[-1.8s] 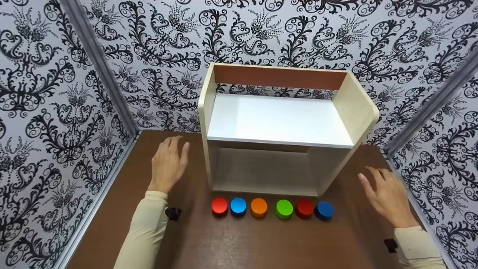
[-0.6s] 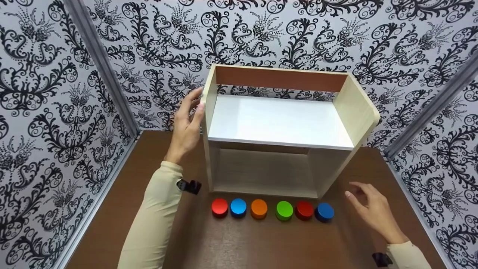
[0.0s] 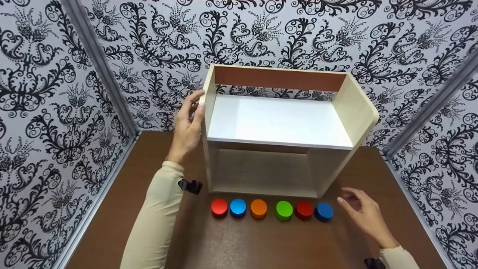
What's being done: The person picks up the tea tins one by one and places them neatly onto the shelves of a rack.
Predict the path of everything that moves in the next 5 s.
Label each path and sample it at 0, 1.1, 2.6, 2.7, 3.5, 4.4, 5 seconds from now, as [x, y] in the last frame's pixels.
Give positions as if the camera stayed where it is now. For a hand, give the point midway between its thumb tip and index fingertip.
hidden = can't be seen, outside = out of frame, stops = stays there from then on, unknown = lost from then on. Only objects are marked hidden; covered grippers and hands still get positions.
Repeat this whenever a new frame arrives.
dark blue round tea tin: [323, 212] [323, 212] [327, 212] [328, 211] [319, 193] [278, 144] [251, 123]
right hand: [341, 197] [329, 214] [324, 213] [326, 212] [316, 196] [274, 149] [248, 127]

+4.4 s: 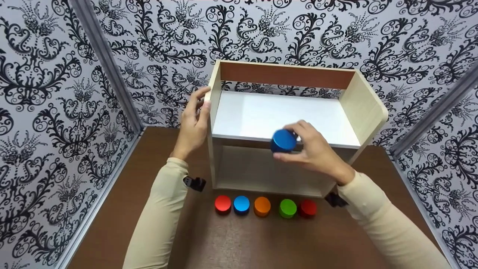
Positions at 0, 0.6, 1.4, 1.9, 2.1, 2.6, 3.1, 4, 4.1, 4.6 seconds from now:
dark blue round tea tin: [284, 142] [257, 120] [243, 118] stops
right hand: [279, 147] [254, 124] [241, 122] [242, 120] [245, 118] [261, 124] [277, 145] [299, 186] [300, 189] [299, 202]

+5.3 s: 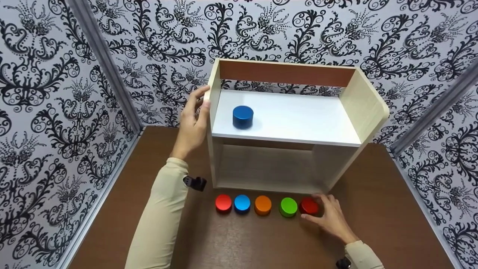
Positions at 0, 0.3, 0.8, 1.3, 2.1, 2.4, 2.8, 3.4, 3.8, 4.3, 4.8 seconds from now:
dark red round tea tin: [308, 207] [308, 207] [308, 207] [309, 206] [310, 207] [310, 206] [311, 203] [307, 194] [303, 183] [299, 164] [295, 140]
right hand: [308, 208] [310, 209] [309, 209] [305, 208] [306, 208] [306, 207] [306, 203] [302, 198] [299, 187] [294, 168] [288, 144]

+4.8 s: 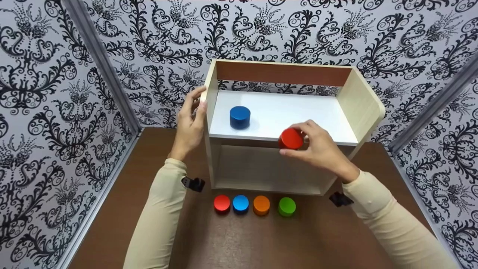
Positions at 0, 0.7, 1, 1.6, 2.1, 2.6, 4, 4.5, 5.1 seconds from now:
dark red round tea tin: [291, 140] [286, 121] [282, 120] stops
right hand: [285, 144] [281, 124] [279, 122] [278, 120] [287, 120] [302, 133] [298, 197] [295, 213] [290, 212]

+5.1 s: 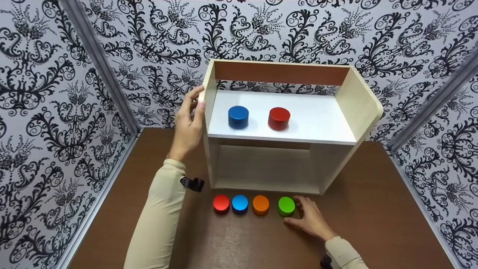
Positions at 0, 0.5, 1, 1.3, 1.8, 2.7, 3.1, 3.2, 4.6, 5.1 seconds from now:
green round tea tin: [286, 206] [286, 206] [286, 207] [288, 205] [293, 199] [311, 180] [319, 163] [321, 156] [319, 121] [318, 120]
right hand: [289, 211] [282, 208] [282, 209] [283, 208] [288, 203] [305, 184] [312, 167] [314, 161] [314, 123] [314, 121]

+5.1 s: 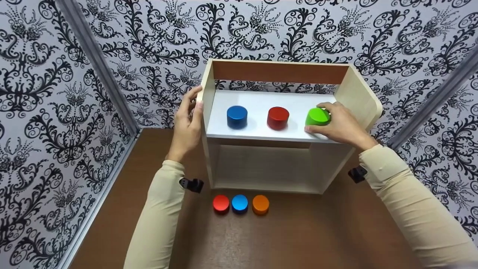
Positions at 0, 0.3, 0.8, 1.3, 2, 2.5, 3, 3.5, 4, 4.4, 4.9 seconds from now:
right hand: [313, 120] [315, 119] [322, 121] [322, 138] [300, 177] [288, 202] [277, 216] [272, 215] [264, 209] [259, 207] [258, 207]

